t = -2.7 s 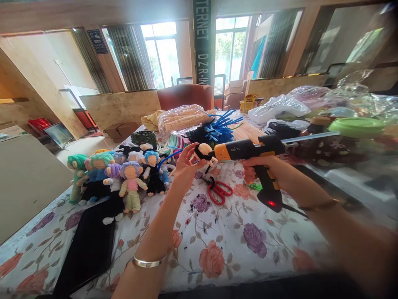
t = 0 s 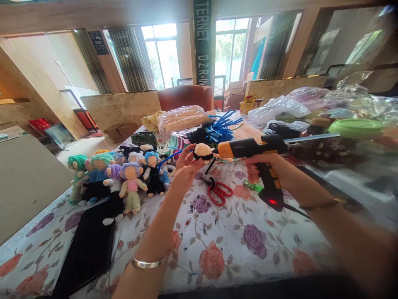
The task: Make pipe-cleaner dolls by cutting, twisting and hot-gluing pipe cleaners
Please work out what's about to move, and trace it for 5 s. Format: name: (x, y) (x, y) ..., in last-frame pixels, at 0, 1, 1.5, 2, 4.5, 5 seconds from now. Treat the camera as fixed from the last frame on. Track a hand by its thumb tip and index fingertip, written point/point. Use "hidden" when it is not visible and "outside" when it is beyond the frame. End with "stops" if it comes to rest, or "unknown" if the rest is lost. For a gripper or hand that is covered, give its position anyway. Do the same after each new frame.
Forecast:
black and orange hot glue gun: (256, 149) (259, 148) (258, 148) (258, 148) (260, 159) (258, 158)
peach pipe-cleaner doll with black hair: (203, 153) (203, 152) (203, 152) (203, 152) (190, 148) (190, 150)
left hand: (204, 160)/(196, 144) (204, 159)/(193, 140) (204, 160)/(194, 140) (204, 160)/(194, 139) (188, 152)/(181, 146) (188, 152)/(181, 146)
right hand: (244, 161)/(255, 165) (242, 160)/(245, 163) unknown

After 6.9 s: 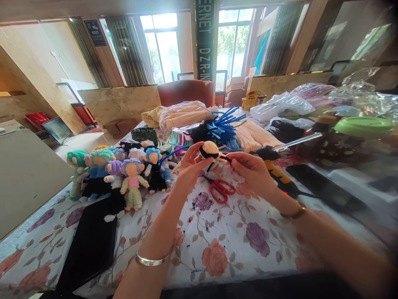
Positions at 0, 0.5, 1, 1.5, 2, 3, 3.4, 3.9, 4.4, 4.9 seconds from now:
peach pipe-cleaner doll with black hair: (210, 152) (214, 154) (215, 154) (217, 155) (217, 155) (220, 157) stops
left hand: (213, 160)/(204, 144) (218, 163)/(210, 144) (219, 164)/(213, 144) stops
right hand: (230, 161)/(225, 158) (231, 162)/(231, 156) (231, 162)/(229, 159) (228, 164)/(227, 161) (234, 162)/(229, 163) (234, 163)/(228, 166) (234, 164)/(227, 166) (235, 164)/(227, 165) (233, 159)/(231, 158) (230, 161)/(234, 154)

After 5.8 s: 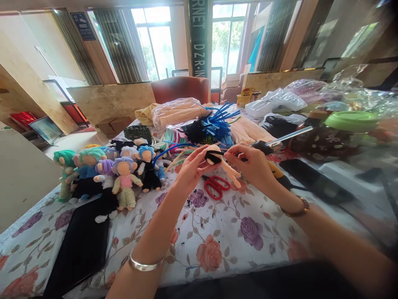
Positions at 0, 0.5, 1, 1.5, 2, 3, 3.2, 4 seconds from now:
left hand: (207, 150)/(210, 146) (206, 151)/(209, 147) (204, 149)/(208, 147) (206, 148)/(207, 143) (215, 158)/(207, 141) stops

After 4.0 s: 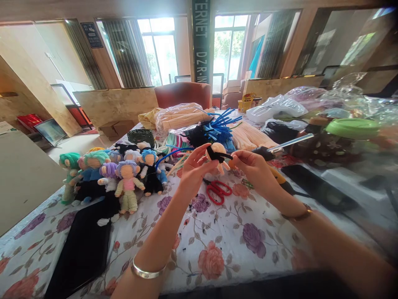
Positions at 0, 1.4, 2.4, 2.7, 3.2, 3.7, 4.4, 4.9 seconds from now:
peach pipe-cleaner doll with black hair: (217, 154) (216, 158) (219, 160) (219, 161) (216, 165) (216, 163) (220, 161) (221, 164)
short black pipe cleaner piece: (223, 155) (221, 158) (221, 158) (220, 159) (215, 162) (215, 160) (220, 161) (223, 163)
left hand: (219, 162)/(210, 145) (210, 154)/(208, 149) (210, 153)/(211, 150) (210, 154)/(212, 151) (208, 159)/(211, 157) (207, 156)/(210, 155) (213, 154)/(212, 152) (217, 159)/(211, 156)
right hand: (230, 156)/(230, 161) (232, 157)/(230, 162) (225, 160)/(226, 166) (225, 161)/(229, 161) (223, 167)/(228, 152) (222, 165)/(227, 156) (227, 162)/(229, 156) (229, 162)/(229, 159)

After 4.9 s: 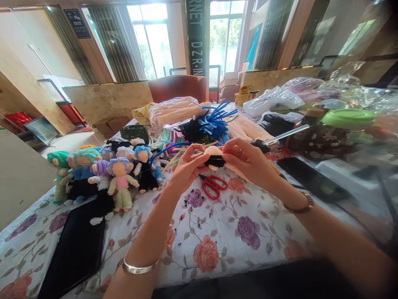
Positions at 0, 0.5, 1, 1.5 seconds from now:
left hand: (209, 154)/(204, 151) (208, 153)/(202, 152) (203, 149)/(205, 150) (203, 148)/(205, 149)
right hand: (222, 157)/(223, 153) (221, 157)/(222, 161) (220, 156)/(224, 162) (221, 154)/(218, 160)

